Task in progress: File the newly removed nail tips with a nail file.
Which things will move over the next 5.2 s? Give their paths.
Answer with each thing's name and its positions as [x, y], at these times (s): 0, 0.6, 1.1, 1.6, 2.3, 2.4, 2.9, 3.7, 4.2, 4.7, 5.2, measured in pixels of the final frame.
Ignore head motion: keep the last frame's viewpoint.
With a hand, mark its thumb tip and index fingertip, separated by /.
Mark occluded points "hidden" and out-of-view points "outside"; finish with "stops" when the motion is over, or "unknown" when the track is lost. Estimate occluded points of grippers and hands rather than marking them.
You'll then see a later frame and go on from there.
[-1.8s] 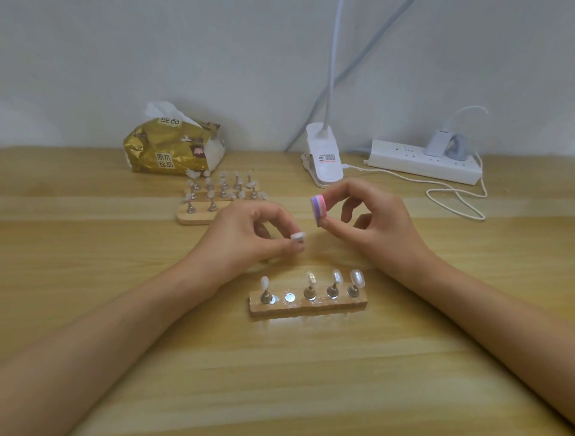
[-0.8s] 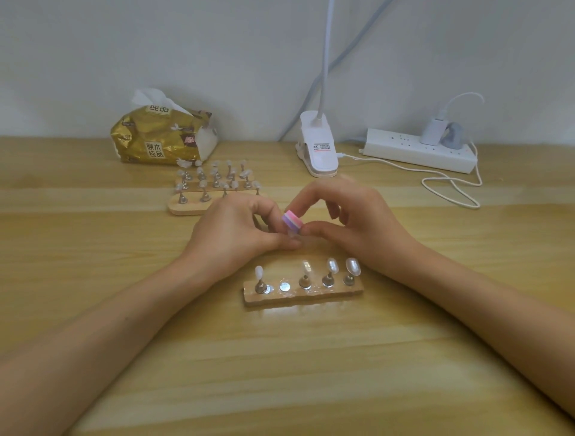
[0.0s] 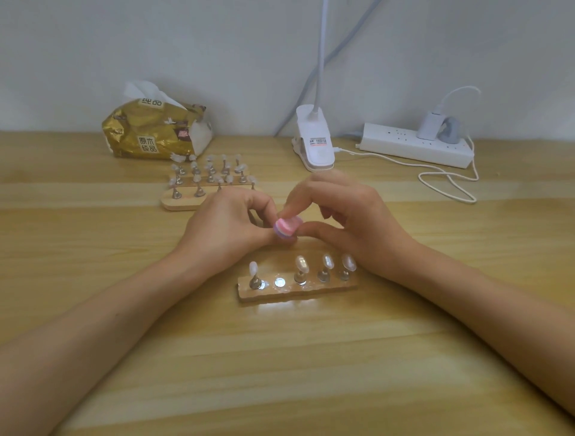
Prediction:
pink and purple nail buffer: [287, 227] [301, 209] [294, 219] [292, 215] [288, 218] [293, 216] [291, 218] [294, 218] [293, 219] [293, 218] [293, 214]
left hand: [304, 235]/[281, 231] [292, 251]/[287, 230] [291, 238]/[283, 235] stops
right hand: [292, 225]/[289, 216] [304, 221]/[302, 205] [297, 229]/[299, 214] [298, 222]/[296, 213] [293, 219]/[294, 214] [297, 221]/[295, 215] [295, 220]/[295, 215] [297, 219]/[302, 214] [295, 220]/[301, 215] [298, 221]/[299, 216] [300, 219]/[299, 214]

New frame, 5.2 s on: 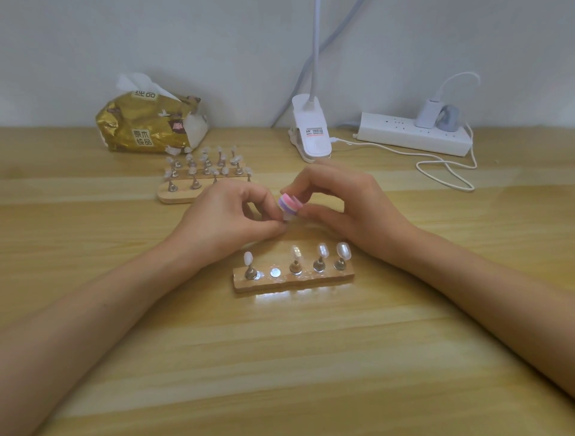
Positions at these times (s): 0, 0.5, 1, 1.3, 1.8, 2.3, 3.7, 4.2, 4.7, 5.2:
pink and purple nail buffer: [289, 204] [285, 211] [303, 183] [311, 175] [307, 180] [306, 183] [294, 197] [285, 200] stops
nail tip on metal holder: [287, 218] [287, 218] [286, 218] [285, 221] [266, 197] [273, 254] stops
nail tip on metal holder: [296, 261] [296, 261] [296, 261] [296, 261] [296, 261] [296, 261] [281, 215] stops
left hand: [288, 228]/[280, 227] [290, 228]/[280, 227] [289, 228]/[280, 226] [277, 228]/[290, 218] [285, 213]/[285, 204] [277, 266]/[282, 266] [279, 221]/[277, 215] stops
right hand: [296, 209]/[295, 204] [293, 211]/[292, 205] [303, 192]/[303, 184] [310, 185]/[309, 172] [311, 190]/[307, 175] [309, 193]/[305, 177] [295, 205]/[292, 190] [285, 209]/[288, 196] [284, 201]/[289, 195] [285, 208]/[289, 201]

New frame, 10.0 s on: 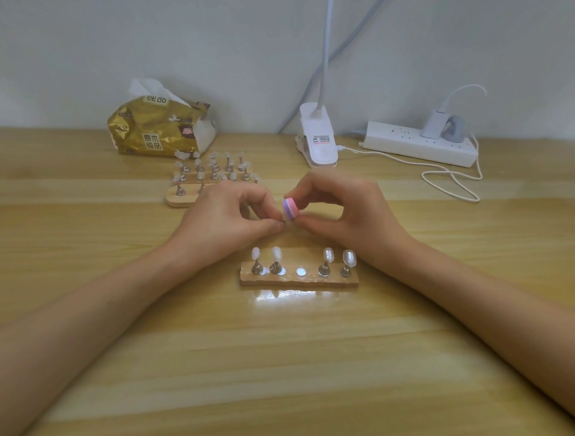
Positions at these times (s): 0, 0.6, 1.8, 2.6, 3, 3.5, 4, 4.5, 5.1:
pink and purple nail buffer: [290, 209] [291, 210] [293, 208] [292, 210] [291, 212] [288, 210] [289, 214] [289, 214] [301, 198]
right hand: [291, 210]/[296, 209] [290, 212]/[296, 211] [296, 219]/[300, 205] [293, 218]/[300, 208] [293, 221]/[300, 210] [291, 215]/[299, 209] [290, 217]/[299, 211] [289, 214]/[300, 212] [301, 213]/[304, 198]

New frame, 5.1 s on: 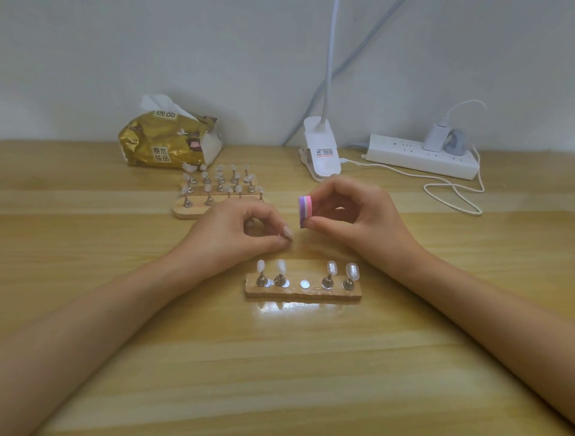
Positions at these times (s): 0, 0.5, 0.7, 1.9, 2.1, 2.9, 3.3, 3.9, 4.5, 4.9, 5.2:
pink and purple nail buffer: [305, 210] [303, 214] [300, 218] [295, 219] [294, 219] [293, 221] [291, 224] [291, 221] [294, 222] [295, 219] [296, 225]
nail tip on metal holder: [287, 234] [276, 234] [280, 232] [289, 231] stops
left hand: [292, 243]/[289, 236] [281, 250]/[282, 240] [281, 241]/[281, 237] stops
right hand: [305, 225]/[308, 211] [304, 228]/[303, 211] [304, 232]/[303, 216] [297, 226]/[298, 217] [296, 223]/[296, 216] [298, 228]/[292, 216] [295, 228]/[292, 219] stops

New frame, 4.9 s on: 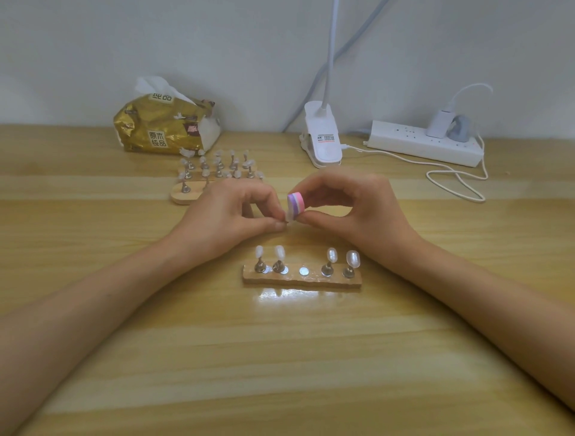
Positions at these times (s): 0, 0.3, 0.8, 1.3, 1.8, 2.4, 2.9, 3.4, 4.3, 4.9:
right hand: [298, 215]/[298, 202] [299, 220]/[296, 205] [298, 218]/[298, 206] [297, 218]/[301, 206] [296, 216]/[303, 208] [296, 225]/[303, 211] [296, 226]/[303, 212] [296, 223]/[303, 209] [299, 218]/[298, 204] [297, 214]/[294, 202]

